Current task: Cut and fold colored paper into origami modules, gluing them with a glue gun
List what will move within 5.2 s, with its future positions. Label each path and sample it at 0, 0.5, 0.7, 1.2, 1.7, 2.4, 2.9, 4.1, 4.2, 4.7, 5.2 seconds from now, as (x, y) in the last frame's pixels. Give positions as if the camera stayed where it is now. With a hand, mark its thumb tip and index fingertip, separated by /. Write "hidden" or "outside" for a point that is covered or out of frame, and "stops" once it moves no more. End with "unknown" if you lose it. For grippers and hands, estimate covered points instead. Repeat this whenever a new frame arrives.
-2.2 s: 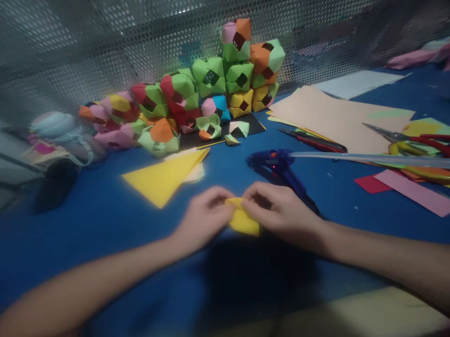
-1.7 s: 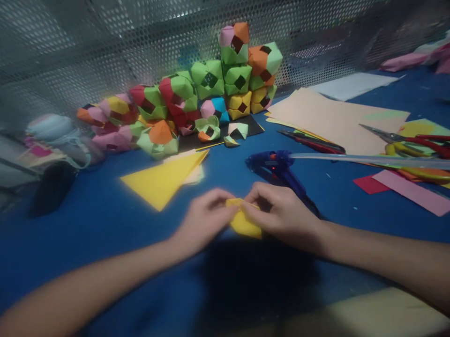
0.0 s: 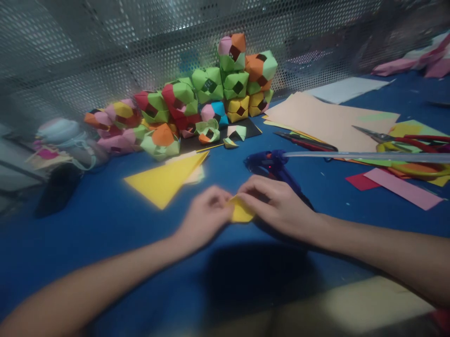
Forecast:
small folded yellow paper module: (240, 210) (236, 208) (235, 207) (236, 211) (234, 207) (235, 208) (236, 211) (235, 213) (236, 215) (233, 207) (230, 208)
left hand: (234, 208)/(222, 210) (232, 208)/(227, 206) (233, 207)/(227, 206) (235, 205)/(227, 206) (236, 203)/(230, 205) (237, 203)/(231, 204) (240, 204)/(234, 206) (241, 209)/(236, 208) (241, 212)/(238, 211) (236, 201)/(232, 201) (234, 200)/(231, 201)
right hand: (240, 195)/(240, 201) (239, 198)/(241, 199) (240, 196)/(245, 199) (241, 201)/(245, 207) (243, 199)/(248, 206) (235, 197)/(237, 202) (235, 202)/(240, 207) (235, 206)/(239, 209) (237, 205)/(238, 210) (241, 199)/(243, 205) (236, 201)/(239, 203)

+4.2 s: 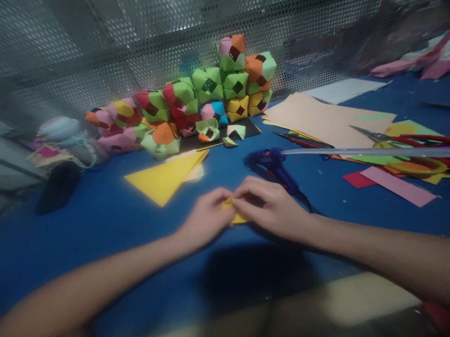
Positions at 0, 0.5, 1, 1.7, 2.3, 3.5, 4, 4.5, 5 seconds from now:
small folded yellow paper module: (235, 212) (232, 204) (229, 204) (230, 203) (233, 205) (239, 213) (232, 207) stops
left hand: (240, 208)/(237, 207) (235, 197)/(231, 198) (233, 197)/(230, 198) (231, 196)/(230, 191) (232, 193)/(238, 196) (237, 199)/(241, 204) (236, 197)/(236, 203) (238, 201)/(239, 200) (233, 204)/(238, 200)
right hand: (235, 201)/(237, 206) (239, 195)/(242, 202) (235, 197)/(238, 200) (235, 200)/(244, 205) (241, 200)/(244, 205) (240, 193)/(242, 203) (239, 193)/(245, 199) (243, 200)/(250, 208) (241, 203)/(246, 211)

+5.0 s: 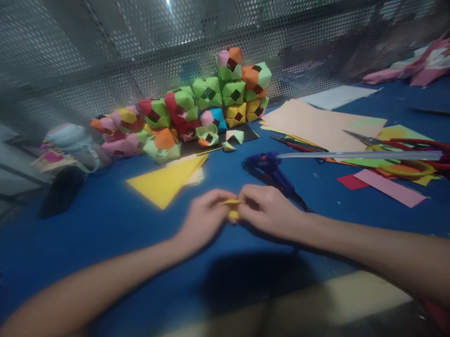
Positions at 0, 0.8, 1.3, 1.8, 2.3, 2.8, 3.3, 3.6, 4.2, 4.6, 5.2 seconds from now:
small folded yellow paper module: (233, 209) (230, 210) (234, 212) (231, 210) (217, 199) (221, 200) (225, 201) (229, 189) (233, 164) stops
blue glue gun: (266, 168) (266, 168) (267, 167) (268, 155) stops
left hand: (231, 206)/(236, 202) (229, 200)/(229, 200) (230, 207)/(233, 204) (228, 204)/(232, 201) (217, 191)/(219, 191) (220, 194)/(220, 193) (223, 196)/(227, 199) (229, 181)/(232, 184) (224, 152)/(227, 141) (219, 149)/(226, 144) (226, 148)/(227, 151)
right hand: (240, 205)/(245, 212) (281, 216)/(294, 223) (267, 180)/(276, 182) (269, 165)/(283, 170) (280, 168)/(305, 177) (284, 181)/(306, 188) (286, 181)/(308, 189) (287, 180)/(305, 186) (286, 183)/(297, 186) (297, 155)/(305, 160) (232, 138)/(232, 135)

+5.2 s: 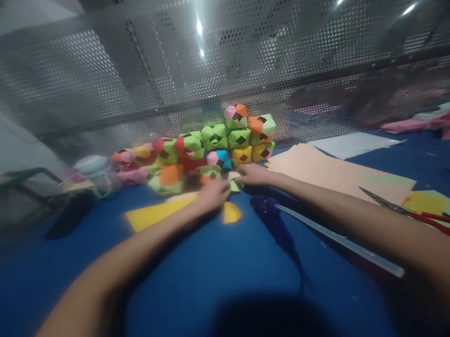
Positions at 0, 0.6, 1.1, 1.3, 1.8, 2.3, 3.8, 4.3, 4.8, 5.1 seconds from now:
small folded yellow paper module: (231, 213) (231, 213) (231, 213) (231, 213) (218, 202) stops
blue glue gun: (271, 217) (271, 217) (271, 217) (271, 217) (271, 217) (271, 217) (110, 226) (123, 208) stops
small light green paper module: (233, 186) (214, 178) hidden hidden hidden hidden hidden hidden hidden hidden
left hand: (229, 190)/(230, 192) (209, 187)/(214, 180) (179, 220)/(178, 202) (184, 224)/(183, 202) (182, 220)/(180, 201) (180, 212)/(183, 203) unknown
right hand: (236, 180)/(238, 176) (264, 172)/(263, 172) (297, 302)/(301, 309) (246, 263)/(244, 256) (222, 217)/(220, 213) (341, 316)/(347, 330) (100, 241)/(114, 250) (112, 221)/(122, 223) (189, 216)/(184, 210) (286, 179)/(291, 174)

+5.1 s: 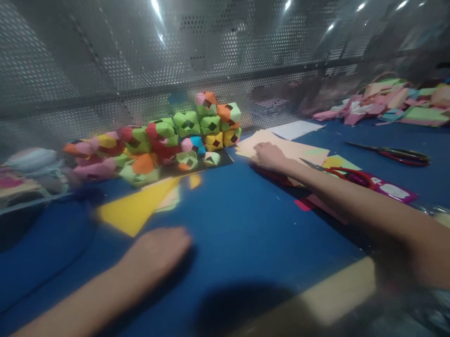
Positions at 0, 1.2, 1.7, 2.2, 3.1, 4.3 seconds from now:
peach paper sheet: (283, 154) (241, 149) (224, 212) (234, 213) (260, 219) (263, 218)
left hand: (183, 244)/(184, 255) (195, 200)/(197, 202) (189, 207)/(188, 199) unknown
right hand: (251, 158)/(255, 155) (245, 165)/(244, 170) (228, 248)/(236, 242) (213, 182)/(211, 181) (217, 178)/(218, 179) (264, 229)/(254, 236)

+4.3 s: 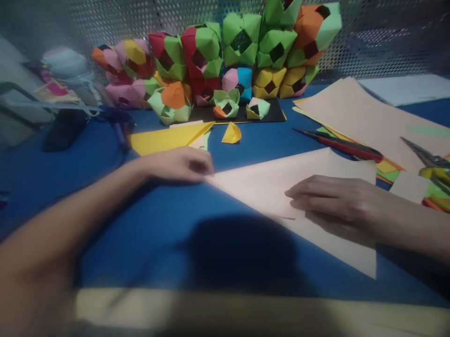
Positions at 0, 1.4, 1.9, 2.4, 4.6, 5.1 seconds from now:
peach paper sheet: (299, 195) (301, 192) (302, 194) (308, 199) (305, 189) (307, 193)
left hand: (205, 182)/(212, 180) (206, 180)/(204, 177) (207, 174)/(204, 174) (207, 175)/(204, 176) (267, 231)/(259, 217) (215, 174)/(205, 178)

